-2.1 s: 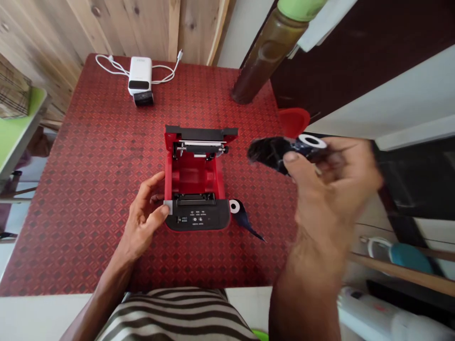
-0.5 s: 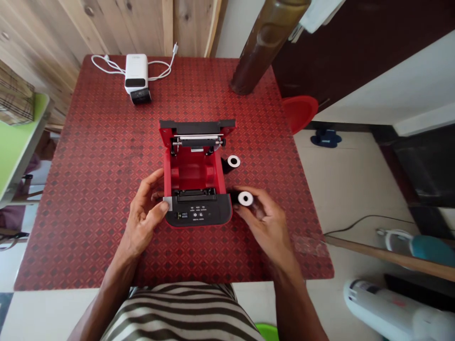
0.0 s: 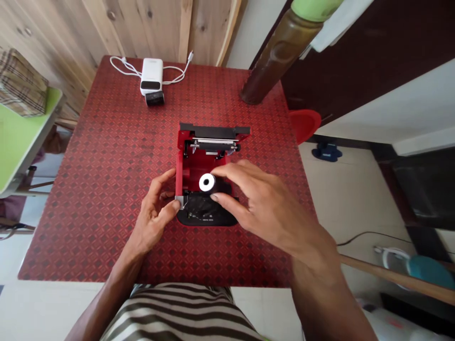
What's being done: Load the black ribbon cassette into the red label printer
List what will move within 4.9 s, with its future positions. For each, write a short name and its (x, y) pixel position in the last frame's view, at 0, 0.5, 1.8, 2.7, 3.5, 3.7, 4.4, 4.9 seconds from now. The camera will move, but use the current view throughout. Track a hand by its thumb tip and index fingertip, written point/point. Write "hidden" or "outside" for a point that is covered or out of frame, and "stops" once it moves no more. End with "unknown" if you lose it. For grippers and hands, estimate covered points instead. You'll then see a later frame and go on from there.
black ribbon roll with white core: (211, 184) (199, 178) (197, 178) (206, 182) hidden hidden hidden hidden
left hand: (181, 198)/(179, 172) (181, 197)/(179, 172) (181, 198)/(178, 172) (164, 157)/(170, 151) (184, 186)/(180, 154) (185, 186)/(178, 155) (179, 196)/(176, 168) (180, 196)/(180, 169)
right hand: (218, 191)/(208, 185) (212, 180)/(198, 182) (207, 178)/(192, 185) (216, 191)/(210, 195) (221, 208)/(209, 206) (220, 206)/(211, 200) (237, 215)/(244, 193) (218, 228)/(241, 203)

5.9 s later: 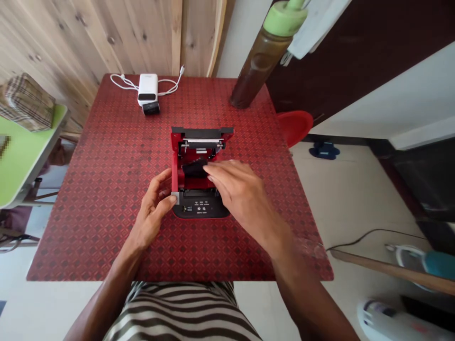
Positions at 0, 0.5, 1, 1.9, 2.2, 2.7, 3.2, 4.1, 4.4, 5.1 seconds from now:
black ribbon roll with white core: (233, 165) (233, 165) (233, 165) (233, 165) (233, 165) (238, 166) (215, 184) (194, 180) (193, 180) (196, 181)
black ribbon roll with white core: (196, 170) (195, 180) (207, 188) (240, 208) (233, 214) stops
left hand: (176, 194)/(175, 170) (174, 193)/(173, 173) (175, 194)/(173, 173) (172, 193)/(173, 172) (172, 194)/(172, 173) (173, 193)/(173, 173) (174, 194)/(174, 174) (176, 194)/(175, 175) (176, 194)/(175, 175) (179, 129)/(175, 126)
right hand: (215, 174)/(199, 173) (200, 172)/(195, 176) unknown

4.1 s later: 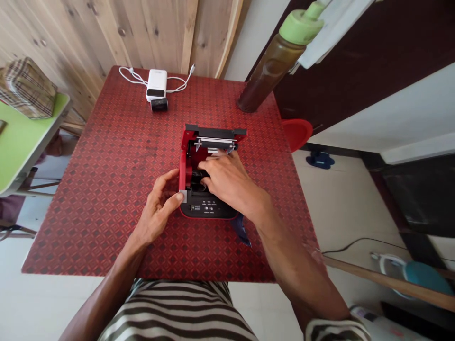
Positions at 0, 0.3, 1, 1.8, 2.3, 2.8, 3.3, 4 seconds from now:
black ribbon roll with white core: (201, 179) (203, 179) (211, 181) hidden hidden hidden hidden (205, 179)
left hand: (184, 192)/(182, 173) (184, 192)/(182, 173) (192, 126)/(186, 123) (192, 179)/(187, 162) (187, 187)/(183, 170) (185, 193)/(181, 174) (185, 194)/(183, 174) (178, 195)/(179, 176)
right hand: (204, 175)/(199, 177) (215, 177)/(194, 180) (215, 195)/(205, 197) (218, 201)/(218, 179) (226, 210)/(230, 189) (232, 218)/(245, 199) (230, 217)/(249, 200) (206, 172)/(199, 174)

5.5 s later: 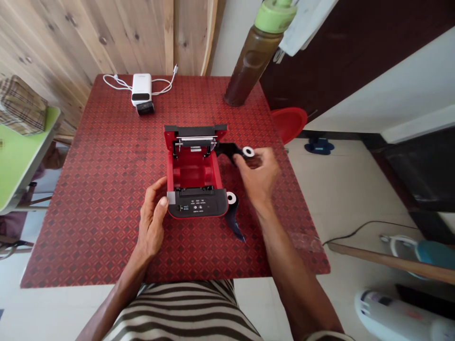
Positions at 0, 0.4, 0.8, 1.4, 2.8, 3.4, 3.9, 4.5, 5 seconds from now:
black ribbon roll with white core: (245, 153) (224, 168) stops
black ribbon roll with white core: (231, 199) (231, 199) (231, 199) (265, 186) (193, 180) (193, 181) hidden hidden hidden
left hand: (164, 195)/(168, 179) (164, 196)/(168, 180) (164, 197)/(167, 179) (165, 196)/(168, 180) (167, 196)/(169, 179) (150, 116)/(162, 124) (176, 170)/(169, 153) (177, 178)/(171, 160) (173, 195)/(169, 175)
right hand: (235, 155)/(247, 155) (213, 171)/(222, 168) (236, 201)/(232, 192) (252, 195)/(242, 177) (191, 184)/(185, 187) (201, 186)/(201, 197) (211, 195)/(199, 200) (209, 197)/(205, 182) (222, 213)/(230, 188)

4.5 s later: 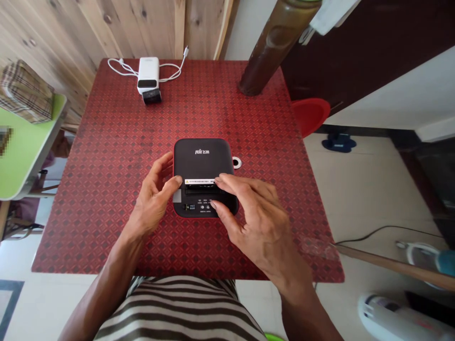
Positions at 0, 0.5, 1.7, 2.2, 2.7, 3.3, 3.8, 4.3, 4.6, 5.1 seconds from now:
black ribbon roll with white core: (236, 163) (236, 163) (236, 163) (236, 163) (236, 163) (236, 163) (236, 163) (236, 163) (282, 162) (209, 183)
black ribbon roll with white core: hidden hidden (201, 174) (198, 172) (195, 169) (252, 194) (245, 201) stops
left hand: (183, 174)/(177, 154) (178, 192)/(175, 170) (177, 193)/(175, 172) (159, 192)/(173, 174) (163, 190)/(174, 173) (162, 190)/(172, 174) (162, 190)/(171, 175) (163, 190)/(172, 175) (166, 190)/(173, 175) (169, 191)/(174, 177)
right hand: (217, 197)/(213, 181) (230, 214)/(241, 188) (239, 210)/(238, 193) (197, 173)/(193, 173) (201, 170)/(195, 172) (241, 200)/(242, 189) (254, 207)/(245, 185) (224, 169)/(232, 164) (261, 171)/(270, 159) (213, 191)/(213, 176)

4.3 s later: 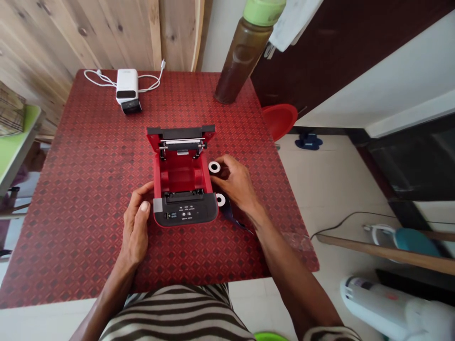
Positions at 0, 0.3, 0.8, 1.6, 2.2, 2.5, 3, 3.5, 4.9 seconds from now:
black ribbon roll with white core: (214, 169) (250, 167) (183, 192) (177, 182) (179, 180) (178, 179) (171, 181) (177, 181) hidden
left hand: (144, 201)/(155, 185) (147, 201)/(156, 184) (151, 201)/(157, 186) (152, 201)/(157, 187) (152, 200)/(158, 186) (152, 200)/(157, 186) (137, 191)/(149, 181) (149, 112)/(156, 123) (167, 184)/(161, 167)
right hand: (206, 175)/(212, 169) (237, 175)/(244, 163) (191, 198)/(191, 184) (186, 182)/(183, 186) (184, 176)/(183, 180) (186, 173)/(179, 178) (188, 199)/(176, 196) (190, 195)/(179, 196) (193, 206)/(193, 175)

